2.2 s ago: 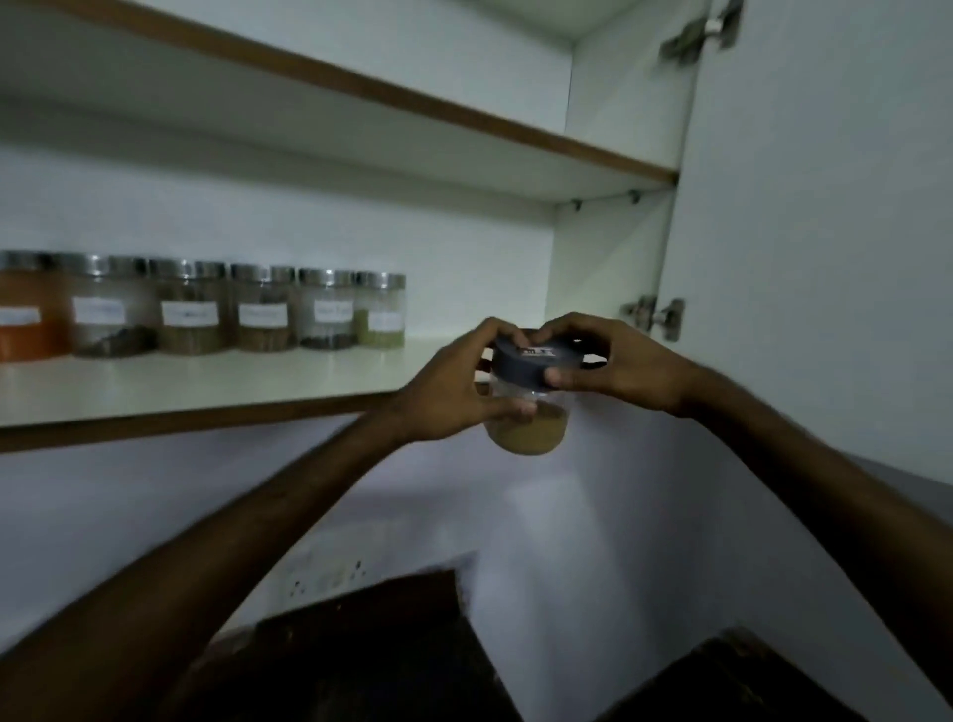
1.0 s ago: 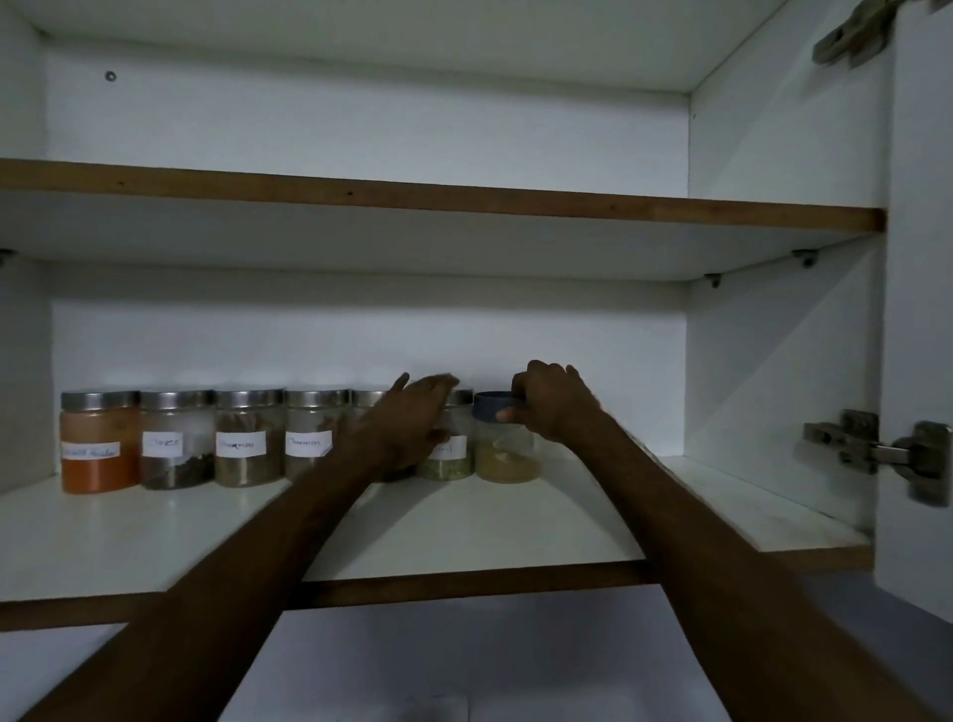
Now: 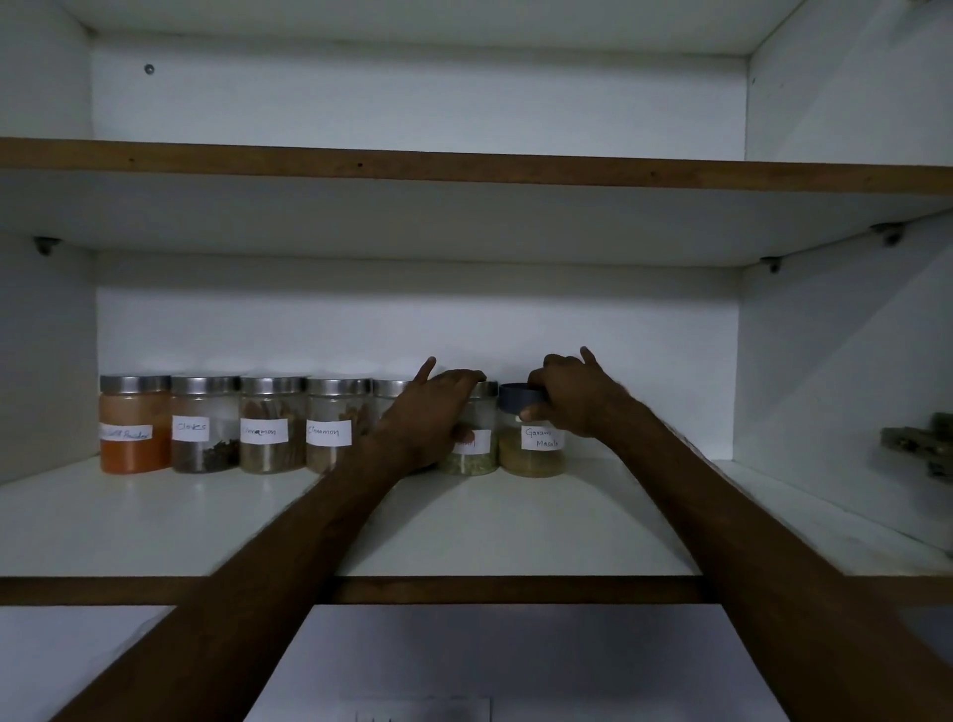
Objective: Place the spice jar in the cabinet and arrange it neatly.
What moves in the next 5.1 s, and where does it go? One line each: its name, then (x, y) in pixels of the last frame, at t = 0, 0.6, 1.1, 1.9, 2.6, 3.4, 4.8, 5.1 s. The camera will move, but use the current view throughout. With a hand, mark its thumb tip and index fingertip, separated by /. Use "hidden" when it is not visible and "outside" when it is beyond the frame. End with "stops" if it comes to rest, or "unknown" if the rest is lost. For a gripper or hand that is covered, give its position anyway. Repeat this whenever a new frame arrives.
dark-lidded jar of coriander powder: hidden (502, 528) hidden hidden outside (611, 468) (600, 433) (600, 433)
left hand: (469, 426)/(483, 369) (482, 423)/(478, 347) (440, 492)/(421, 418) outside outside (537, 497)/(510, 394) (524, 433)/(524, 364) (571, 448)/(565, 384)
right hand: (519, 409)/(533, 395) (519, 409)/(531, 393) (438, 463)/(481, 414) outside outside (590, 443)/(616, 412) (621, 417)/(630, 361) (610, 457)/(628, 404)

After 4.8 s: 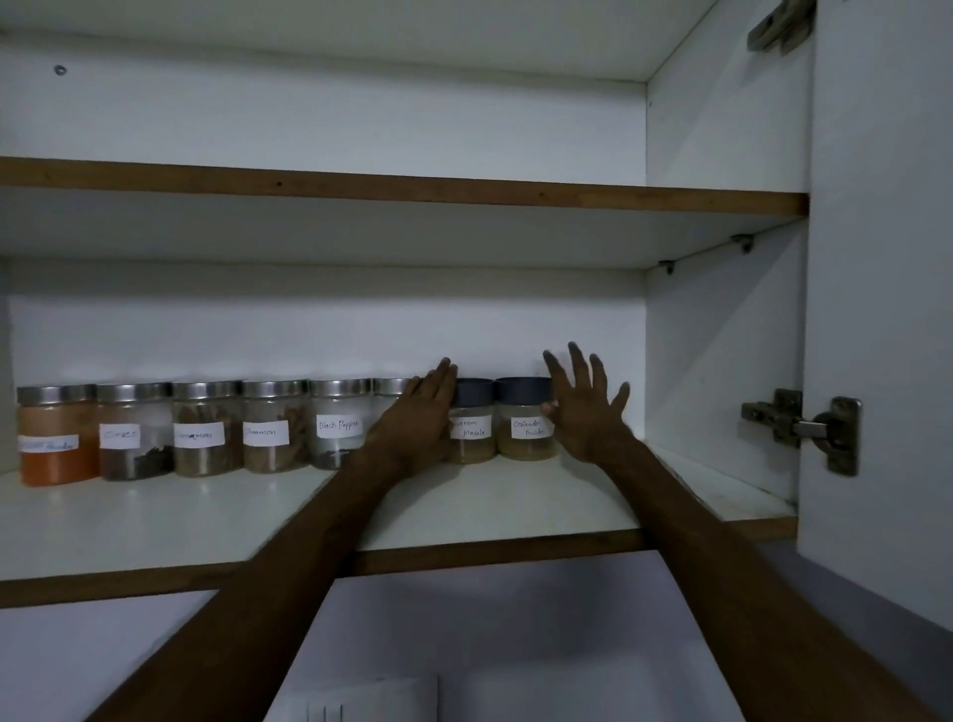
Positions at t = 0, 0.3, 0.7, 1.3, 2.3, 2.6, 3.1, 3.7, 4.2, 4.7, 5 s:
dark-lidded jar of dark whole spice: outside outside outside outside (535, 696) (538, 477) (603, 435) (585, 417) stops
left hand: (454, 424)/(452, 361) (488, 434)/(484, 377) outside/(528, 714) outside (578, 689)/(507, 537) (550, 470)/(506, 412) (449, 442)/(454, 374) (419, 422)/(421, 357) (415, 440)/(422, 364) (413, 430)/(398, 345) (405, 438)/(400, 360)
right hand: (542, 406)/(549, 355) (526, 441)/(544, 393) (535, 719)/(573, 629) outside (440, 558)/(584, 550) (535, 451)/(559, 390) (589, 429)/(613, 403) (571, 414)/(594, 389) (464, 425)/(457, 378) (495, 414)/(493, 347) (518, 423)/(514, 377)

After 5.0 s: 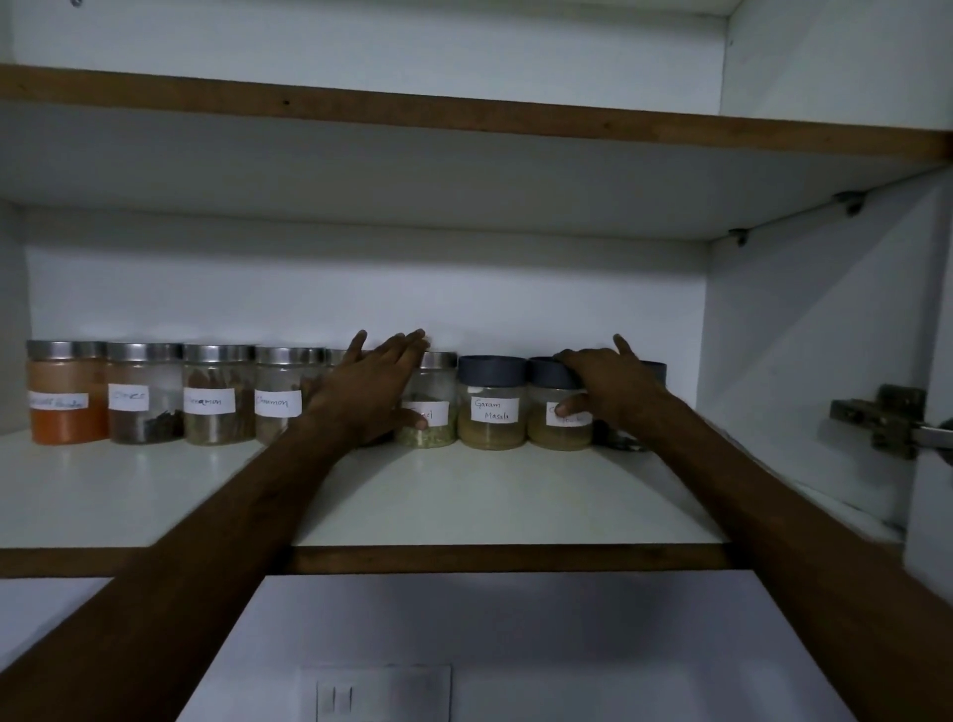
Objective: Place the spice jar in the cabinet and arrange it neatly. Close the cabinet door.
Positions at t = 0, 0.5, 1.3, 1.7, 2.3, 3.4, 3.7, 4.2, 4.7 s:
wooden cabinet door with white inner face: (935, 432) (935, 432) (935, 432) (935, 432) (935, 432) (935, 432) (935, 432) (935, 432) outside
left hand: (427, 416)/(425, 330) (414, 383)/(396, 315) (206, 383)/(192, 319) (177, 411)/(161, 341) (37, 349)/outside outside outside/(119, 294) unknown
right hand: (552, 407)/(551, 356) (608, 390)/(605, 341) (452, 356)/(452, 285) (336, 393)/(346, 351) (201, 391)/(251, 297) (78, 602)/(252, 326) unknown

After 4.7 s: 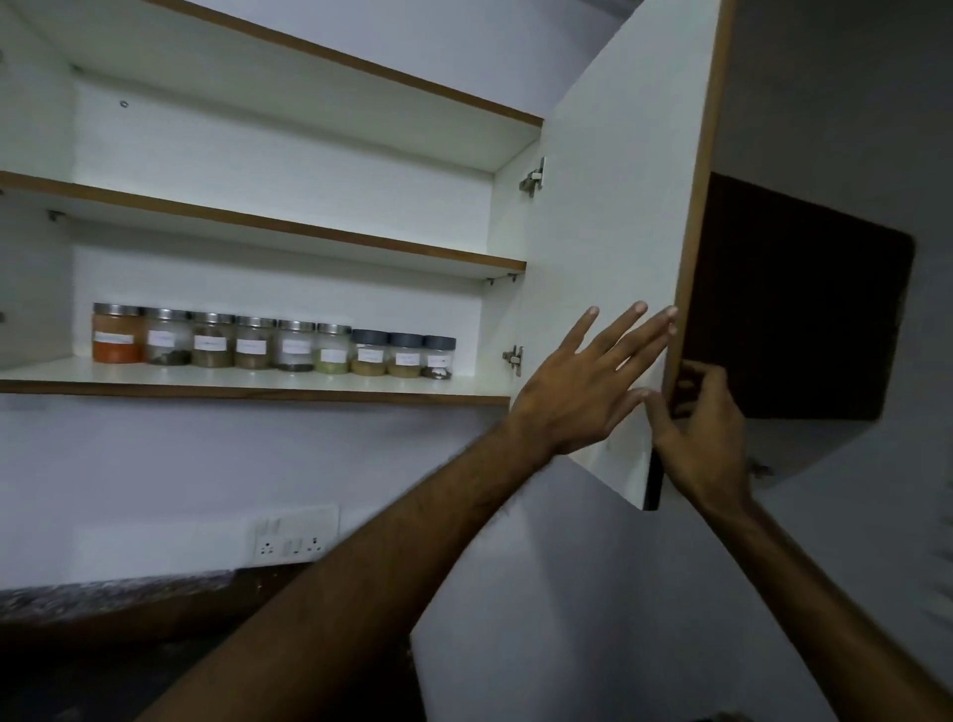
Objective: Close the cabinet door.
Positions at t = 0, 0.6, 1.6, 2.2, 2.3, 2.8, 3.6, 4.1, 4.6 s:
wooden cabinet door with white inner face: (614, 246) (448, 232) (405, 254) stops
wooden cabinet door with white inner face: outside outside outside outside outside outside (62, 179) (128, 197) (155, 211)
left hand: (646, 389)/(659, 326) (368, 369)/(367, 317) (285, 373)/(273, 331) outside outside outside (113, 264)/(48, 174) (291, 324)/(271, 278) (300, 333)/(283, 291)
right hand: (644, 391)/(678, 369) (343, 383)/(373, 326) (313, 375)/(330, 342) outside outside outside (48, 398)/(126, 309) (317, 356)/(339, 321) (317, 354)/(335, 322)

